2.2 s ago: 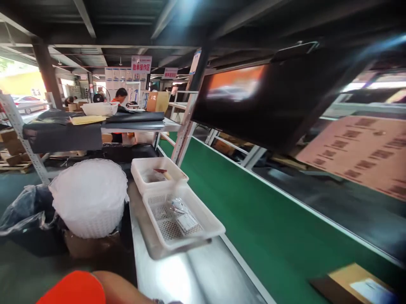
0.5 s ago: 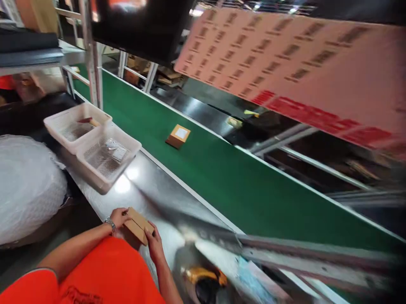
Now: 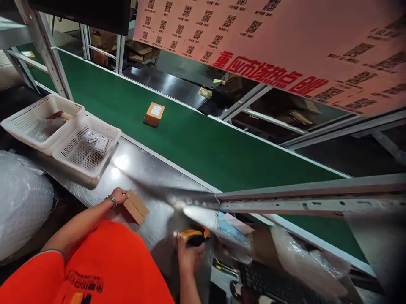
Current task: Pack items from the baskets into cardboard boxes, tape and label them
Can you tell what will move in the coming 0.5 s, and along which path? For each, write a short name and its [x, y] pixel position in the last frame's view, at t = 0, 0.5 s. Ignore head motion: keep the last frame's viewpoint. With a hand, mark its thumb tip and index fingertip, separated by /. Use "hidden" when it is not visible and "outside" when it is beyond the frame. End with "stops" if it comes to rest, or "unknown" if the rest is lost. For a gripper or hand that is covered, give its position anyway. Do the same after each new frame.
yellow tape dispenser: [174, 225] [161, 212]

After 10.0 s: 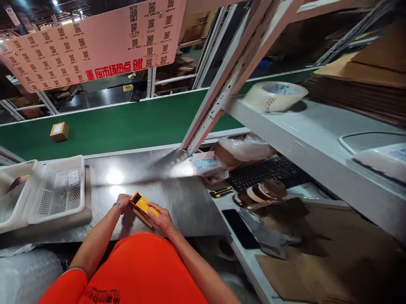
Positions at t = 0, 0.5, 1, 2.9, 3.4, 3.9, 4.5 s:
small flat cardboard box: hidden [140, 210] [135, 202] [136, 203] [141, 197] stops
yellow tape dispenser: [145, 206] [155, 218] hidden [182, 187] stops
white shipping label: [74, 177] [74, 177] [74, 177] hidden hidden [124, 184] [195, 248]
right hand: [148, 212]/[145, 205] [157, 227]/[155, 216] unknown

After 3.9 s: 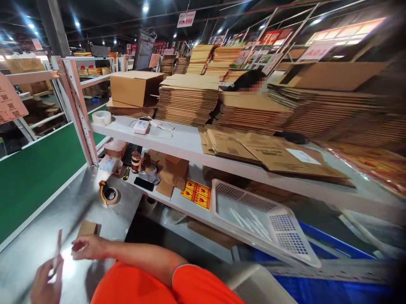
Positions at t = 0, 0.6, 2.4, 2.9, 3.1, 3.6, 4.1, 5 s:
small flat cardboard box: [88, 231] [88, 231] [88, 231] [88, 231] [88, 231] [86, 243] [91, 245] [92, 243]
white shipping label: [59, 249] [138, 226] hidden [160, 219] [131, 221] [102, 241] [93, 249] [94, 253]
left hand: [68, 250]/[64, 250] [149, 234]/[144, 241] unknown
right hand: [70, 262]/[72, 250] [147, 225]/[139, 235] [246, 205]/[252, 214] [161, 228]/[153, 231] [135, 231]/[134, 235] [107, 244]/[113, 243] [99, 249]/[102, 248] [99, 252]/[102, 251]

